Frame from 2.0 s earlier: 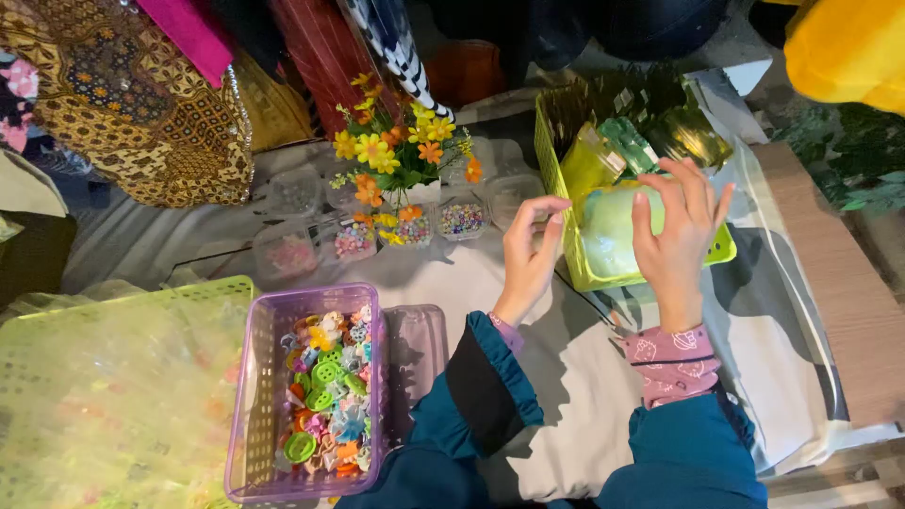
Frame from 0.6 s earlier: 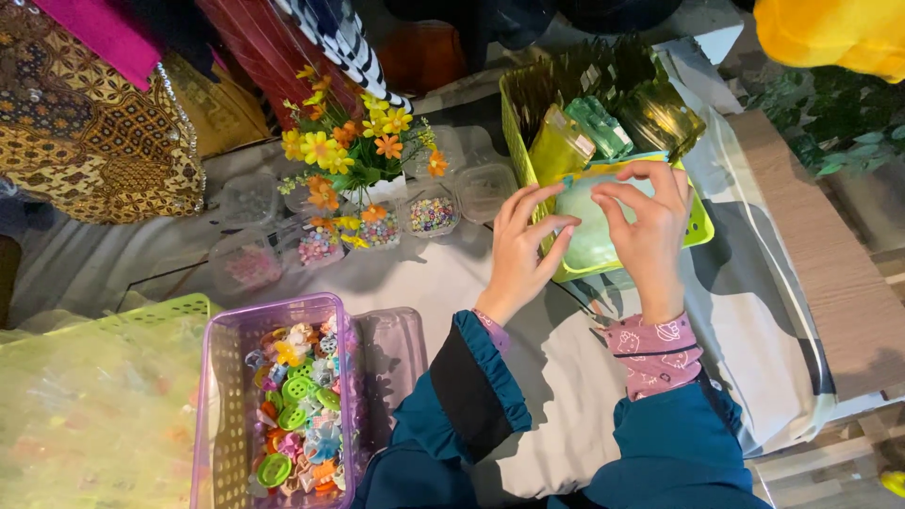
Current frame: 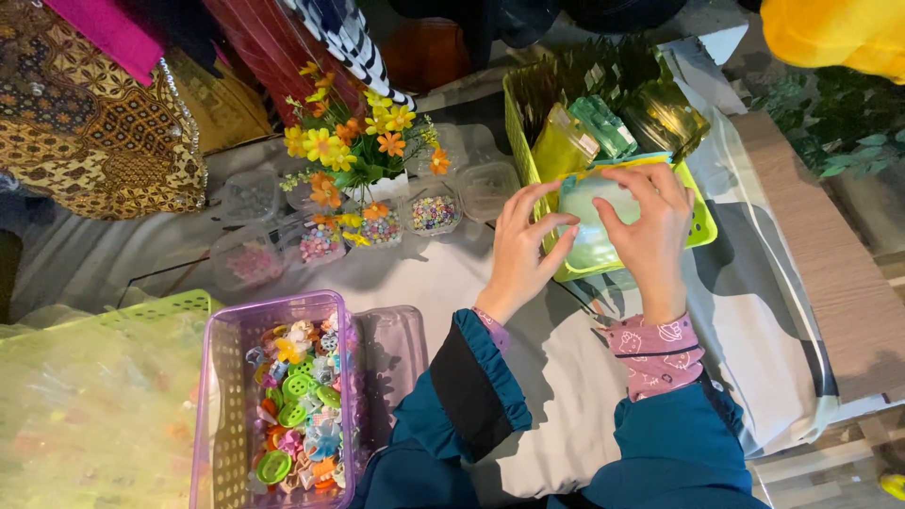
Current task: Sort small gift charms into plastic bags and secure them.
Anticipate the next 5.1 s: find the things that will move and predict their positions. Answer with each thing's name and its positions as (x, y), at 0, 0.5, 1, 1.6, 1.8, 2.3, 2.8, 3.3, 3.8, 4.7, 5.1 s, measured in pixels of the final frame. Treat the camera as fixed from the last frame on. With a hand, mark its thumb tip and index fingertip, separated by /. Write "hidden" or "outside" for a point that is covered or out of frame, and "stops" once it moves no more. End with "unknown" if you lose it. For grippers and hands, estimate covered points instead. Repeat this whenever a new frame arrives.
clear plastic bag: hidden (605, 215) (603, 214) (584, 160) (520, 305) (477, 368) (441, 385) (436, 405) (470, 413) (463, 403) (466, 400)
yellow and white flower charm: (290, 344) (290, 344) (290, 344) (290, 344) (290, 344) (290, 344) (290, 344) (275, 316) (342, 333) (446, 394) (448, 388)
left hand: (574, 235)/(574, 223) (571, 232)/(575, 223) (573, 235)/(581, 214) (527, 265)/(522, 236) (509, 316)/(481, 304) (448, 378)/(423, 364) (422, 406)/(418, 401) (434, 422)/(419, 416) (439, 412)/(439, 406) (438, 416)/(442, 406) (436, 421)/(443, 407)
right hand: (594, 206)/(604, 174) (609, 191)/(613, 184) (619, 186)/(624, 182) (616, 185)/(660, 141) (614, 190)/(646, 151) (588, 206)/(584, 208) (344, 335)/(328, 322) (303, 323)/(292, 319) (346, 362)/(345, 325) (456, 399)/(445, 383) (459, 392)/(448, 379)

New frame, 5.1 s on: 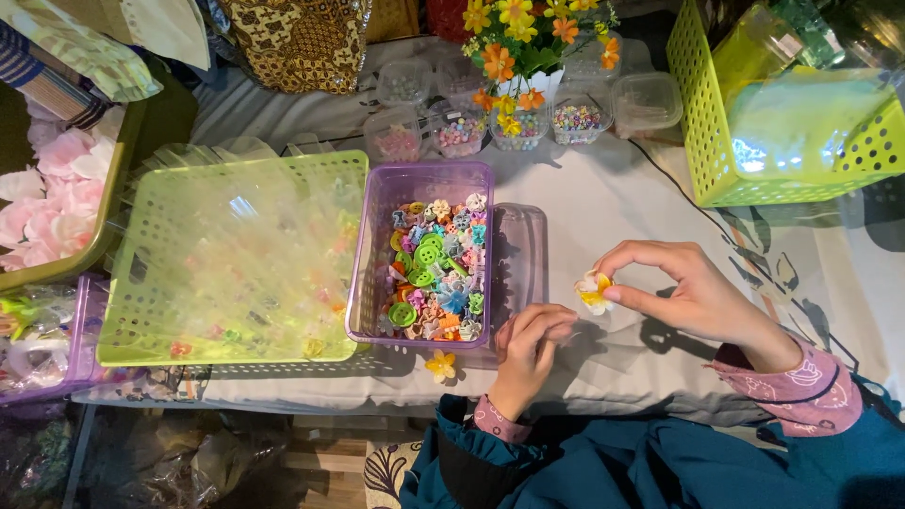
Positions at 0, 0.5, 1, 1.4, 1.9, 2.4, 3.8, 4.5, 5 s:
clear plastic bag: (594, 317) (593, 324) (587, 325) (585, 325) (585, 330) (586, 338) (633, 297) (615, 287) (614, 291)
yellow and white flower charm: (595, 291) (601, 304) (583, 304) (587, 310) (583, 317) (577, 323) (608, 239) (599, 283) (603, 289)
left hand: (556, 331)/(571, 317) (562, 333)/(572, 318) (573, 331)/(569, 317) (567, 335)/(567, 309) (578, 343)/(570, 308) (577, 343)/(570, 310) (605, 248)/(620, 236) stops
right hand: (610, 295)/(600, 281) (611, 302)/(608, 290) (591, 312)/(595, 294) (602, 325)/(594, 301) (609, 333)/(591, 315) (595, 340)/(580, 313) (628, 254)/(619, 226) (617, 283)/(614, 266) (611, 288)/(608, 274)

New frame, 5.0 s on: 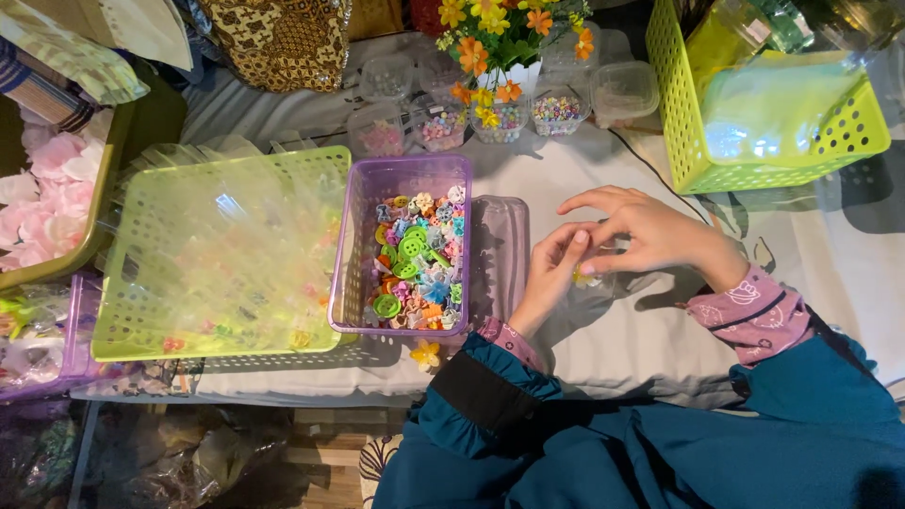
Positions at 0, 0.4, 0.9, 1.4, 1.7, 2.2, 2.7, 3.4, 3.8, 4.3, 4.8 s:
clear plastic bag: (594, 277) (594, 274) (590, 278) (592, 257) (588, 262) (584, 258) (536, 295) (272, 296) (262, 257) (273, 260) (192, 292)
yellow and white flower charm: (584, 276) (590, 276) (586, 290) (585, 254) (580, 261) (578, 259) (528, 307) (288, 335) (295, 320) (294, 320) (172, 349)
left hand: (583, 234)/(599, 227) (583, 233)/(603, 228) (561, 225)/(593, 227) (612, 267)/(605, 236) (613, 268)/(607, 237) (612, 265)/(599, 232) (560, 320)/(523, 269) (270, 351)/(242, 326) (275, 272)/(256, 254) (287, 281)/(268, 254) (157, 336)/(134, 305)
right hand: (589, 274)/(587, 260) (593, 244)/(601, 245) (582, 270)/(596, 266) (597, 232)/(602, 238) (594, 257)/(600, 246) (596, 275)/(595, 259) (666, 144)/(652, 164) (618, 190)/(612, 203) (621, 195)/(613, 204) (617, 201)/(607, 207) (622, 204)/(616, 216)

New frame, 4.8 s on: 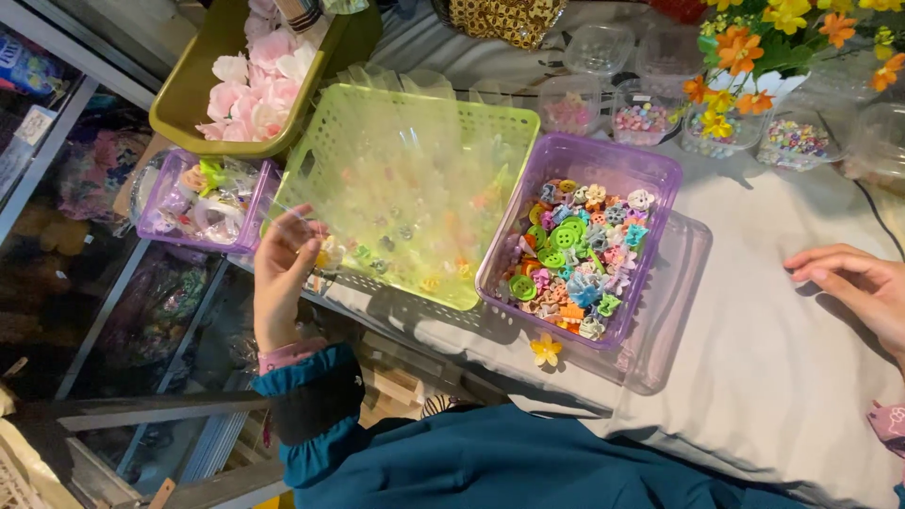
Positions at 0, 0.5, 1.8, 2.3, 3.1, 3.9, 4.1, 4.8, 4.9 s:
clear plastic bag: (353, 212) (384, 177) (370, 218) stops
yellow and white flower charm: (325, 256) (368, 212) (363, 253) (364, 257) stops
left hand: (319, 241)/(309, 207) (372, 198)/(361, 172) (368, 236)/(342, 221) (369, 251)/(348, 251) outside/(865, 461) outside outside outside outside
right hand: (815, 273)/(799, 283) (814, 270)/(799, 278) (811, 276)/(792, 280) (806, 278)/(792, 280) (783, 291)/(788, 282) outside outside outside outside

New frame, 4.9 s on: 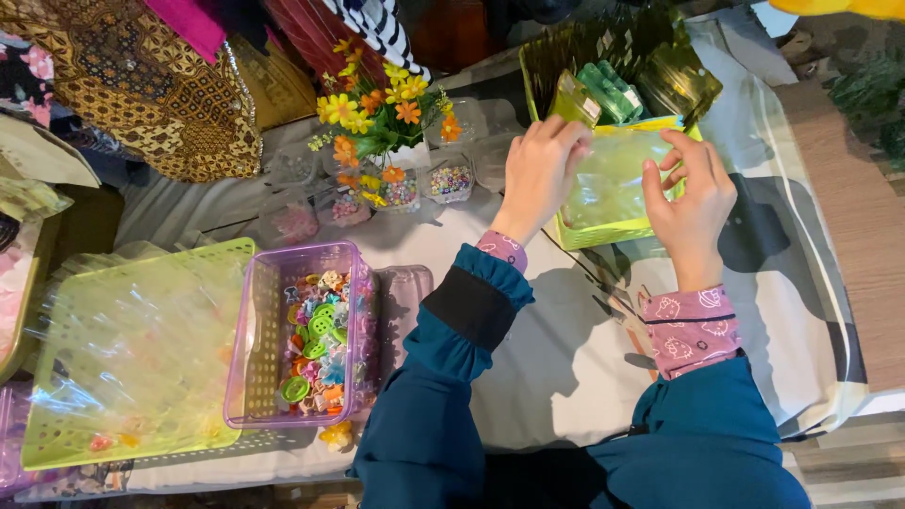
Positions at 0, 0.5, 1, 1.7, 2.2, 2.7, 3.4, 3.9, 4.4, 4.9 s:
clear plastic bag: (614, 170) (507, 174) (485, 302) (481, 285) (487, 284) (487, 256) (477, 240) (470, 242) (512, 233) (516, 234)
left hand: (580, 154)/(582, 145) (482, 168)/(475, 164) (438, 261)/(427, 265) (435, 255)/(434, 260) (461, 264)/(466, 248) (483, 257)/(482, 260) (465, 236)/(469, 239) (417, 278)/(442, 268) (507, 234)/(506, 242) (511, 233)/(507, 245)
right hand: (649, 163)/(663, 136) (655, 167)/(670, 137) (631, 175)/(631, 164) (506, 302)/(504, 308) (501, 291)/(501, 301) (510, 292)/(505, 297) (500, 292)/(499, 301) (351, 343)/(333, 335) (363, 309)/(335, 299) (361, 315)/(339, 311)

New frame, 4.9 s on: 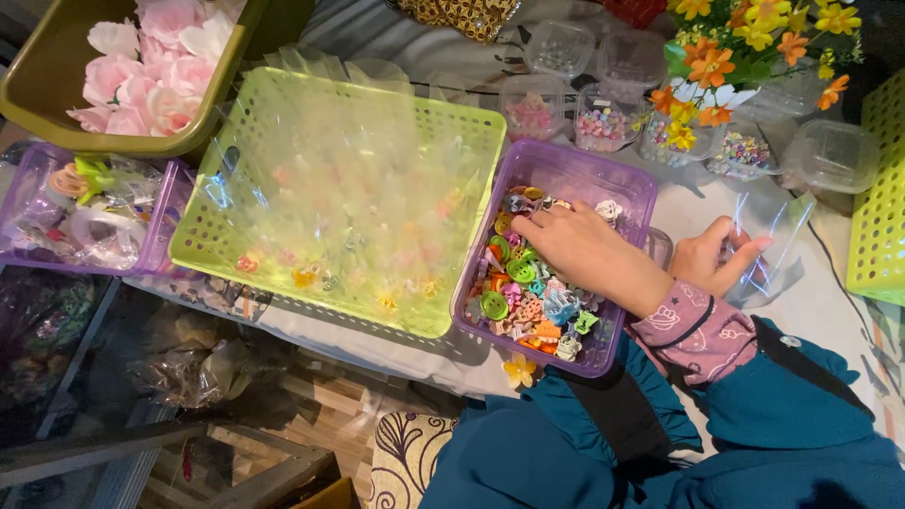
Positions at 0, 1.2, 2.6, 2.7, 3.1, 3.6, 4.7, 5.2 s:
light blue flower charm: hidden hidden (539, 253) (539, 253) (539, 253) (539, 253) (556, 256) (675, 224)
right hand: (546, 249)/(523, 233) (542, 272)/(519, 245) (520, 279)/(501, 245) (517, 280)/(499, 249) (512, 295)/(516, 260) (525, 296)/(525, 269) (527, 290)/(525, 268) (543, 272)/(550, 239)

